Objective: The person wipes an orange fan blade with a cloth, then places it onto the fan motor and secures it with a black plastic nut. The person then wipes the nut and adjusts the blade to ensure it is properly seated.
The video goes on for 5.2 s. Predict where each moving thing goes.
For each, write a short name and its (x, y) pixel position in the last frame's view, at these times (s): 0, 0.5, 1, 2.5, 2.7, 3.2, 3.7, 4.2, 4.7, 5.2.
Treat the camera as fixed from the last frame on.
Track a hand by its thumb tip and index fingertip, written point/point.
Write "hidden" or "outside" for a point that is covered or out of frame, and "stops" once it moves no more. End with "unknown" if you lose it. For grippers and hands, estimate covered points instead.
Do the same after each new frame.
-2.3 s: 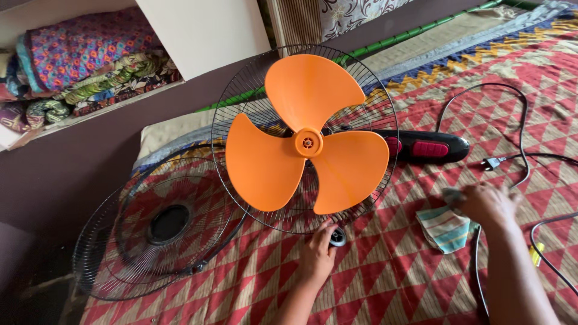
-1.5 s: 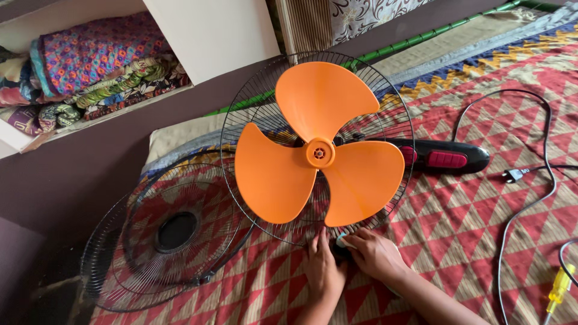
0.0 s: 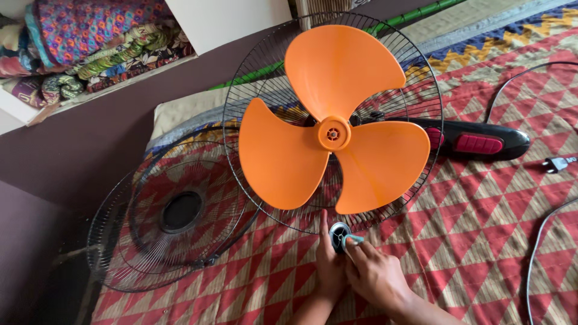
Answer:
teal striped cloth: (353, 241) (399, 249) (388, 258) (379, 276) (385, 268) (357, 262) (360, 261) (358, 262) (356, 266) (365, 264)
black plastic blade nut: (340, 237) (339, 239) (338, 241) (347, 238) (349, 240) (340, 242) (341, 240) (342, 237) (342, 234) (351, 235)
left hand: (349, 241)/(321, 214) (350, 238)/(329, 217) (344, 243)/(331, 222) (352, 248)/(340, 213) (356, 243)/(348, 231) (328, 229)/(330, 225) (335, 234)/(345, 226) (339, 236)/(345, 230) (347, 240)/(347, 217) (352, 248)/(346, 218)
right hand: (352, 262)/(349, 240) (402, 212)/(392, 211) (381, 223)/(376, 214) (363, 239)/(354, 221) (368, 230)/(360, 220) (353, 254)/(344, 235) (353, 247)/(351, 228) (353, 253)/(346, 232) (357, 249)/(349, 228) (363, 233)/(361, 218)

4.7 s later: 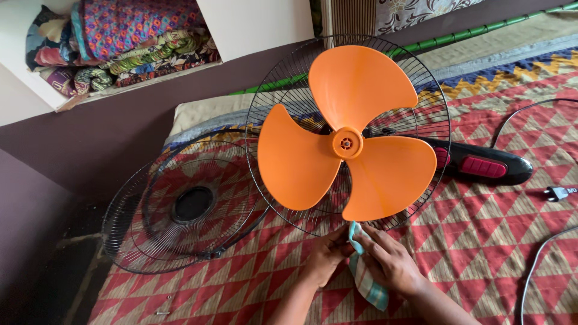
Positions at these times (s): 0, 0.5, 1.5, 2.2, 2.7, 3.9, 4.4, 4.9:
teal striped cloth: (364, 271) (372, 271) (397, 233) (353, 248) (345, 254) (390, 289) (464, 257) (464, 257)
black plastic blade nut: (350, 242) (360, 242) (348, 232) (342, 252) hidden (334, 243) (325, 229) (330, 233)
left hand: (354, 248)/(355, 225) (360, 255)/(356, 225) (343, 248)/(345, 217) (336, 262)/(342, 231) (324, 240)/(342, 236) (335, 254)/(337, 228) (310, 225)/(331, 217) (310, 221)/(325, 220)
right hand: (365, 256)/(358, 234) (370, 241)/(369, 228) (392, 230)/(394, 208) (359, 266)/(354, 242) (351, 272)/(342, 249) (369, 267)/(366, 253) (367, 254)/(362, 232) (370, 251)/(365, 235)

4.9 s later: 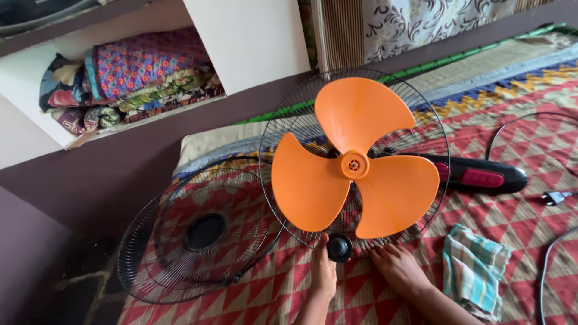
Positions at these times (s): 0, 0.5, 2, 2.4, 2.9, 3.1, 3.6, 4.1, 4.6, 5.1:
black plastic blade nut: (339, 247) (328, 235) (370, 237) (397, 204) (377, 192) (366, 192) stops
orange three-wing fan blade: (354, 165) (354, 165) (354, 165) (345, 184) (341, 183) (339, 183) (339, 182) (346, 183) stops
left hand: (319, 237)/(333, 236) (312, 230)/(324, 228) (359, 244)/(363, 233) (369, 248)/(356, 219) (372, 250)/(359, 222) (371, 249)/(358, 221) (371, 251)/(357, 221) (361, 251)/(359, 223) stops
right hand: (379, 264)/(372, 249) (386, 274)/(377, 257) (381, 252)/(381, 230) (414, 203)/(397, 206) (382, 199)/(385, 181) (372, 204)/(373, 182) (370, 204)/(364, 181) (366, 206)/(365, 181) (360, 198)/(388, 194) (377, 201)/(359, 194)

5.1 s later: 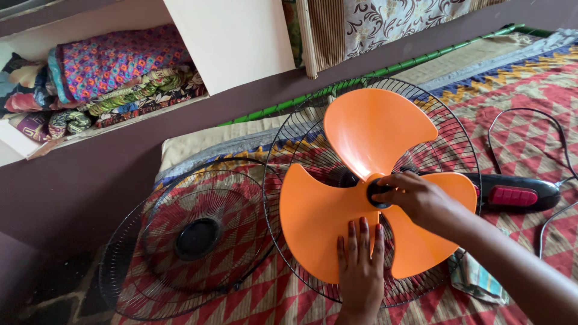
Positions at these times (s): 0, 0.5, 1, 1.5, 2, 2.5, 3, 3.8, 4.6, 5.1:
right hand: (395, 203)/(376, 196) (375, 192)/(393, 188) (392, 206)/(379, 186) (377, 199)/(387, 187) (390, 207)/(382, 186) (380, 201)/(391, 184) (392, 201)/(374, 187) (382, 201)/(379, 181) (378, 199)/(381, 185) (388, 201)/(376, 180)

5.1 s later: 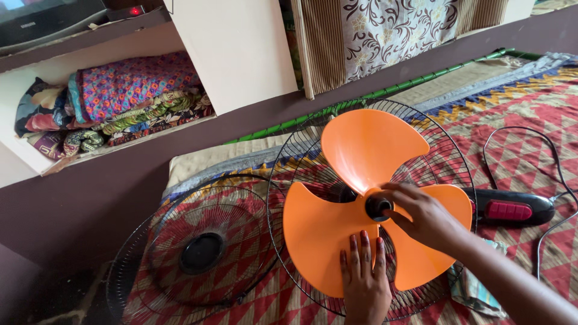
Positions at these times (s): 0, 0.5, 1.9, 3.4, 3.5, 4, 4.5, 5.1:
left hand: (380, 263)/(375, 238) (381, 264)/(375, 238) (385, 245)/(376, 220) (386, 224)/(376, 201) (381, 215)/(372, 199) (385, 200)/(368, 207) (390, 227)/(368, 197) (385, 208)/(367, 207)
right hand: (389, 215)/(377, 195) (392, 216)/(372, 205) (410, 209)/(405, 190) (382, 228)/(399, 202) (382, 228)/(398, 202) (380, 234)/(395, 203) (382, 237)/(400, 209) (381, 235)/(395, 205)

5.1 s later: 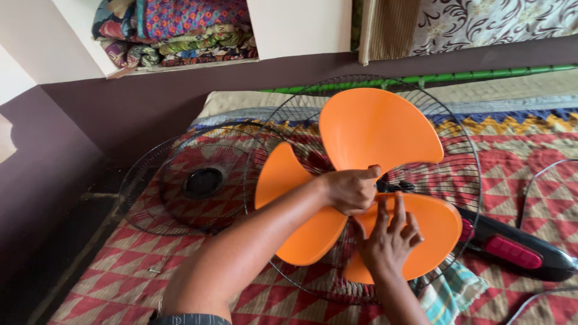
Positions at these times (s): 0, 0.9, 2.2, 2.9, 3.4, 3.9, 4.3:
black plastic blade nut: (363, 193) (368, 193) (349, 194) (357, 192) (349, 191) (359, 192) (365, 192)
orange three-wing fan blade: (363, 192) (368, 193) (350, 192) (356, 191) (353, 191) (359, 190) (364, 190)
left hand: (367, 198)/(350, 191) (379, 182)/(357, 192) (365, 238)/(329, 196) (366, 238)/(330, 198) (365, 239)/(330, 197) (360, 234)/(333, 197) (363, 207)/(356, 191)
right hand: (359, 222)/(383, 199) (372, 222)/(386, 201) (340, 194)/(359, 192) (349, 186)/(374, 188) (343, 196)/(360, 187) (358, 209)/(375, 197) (363, 227)/(368, 236)

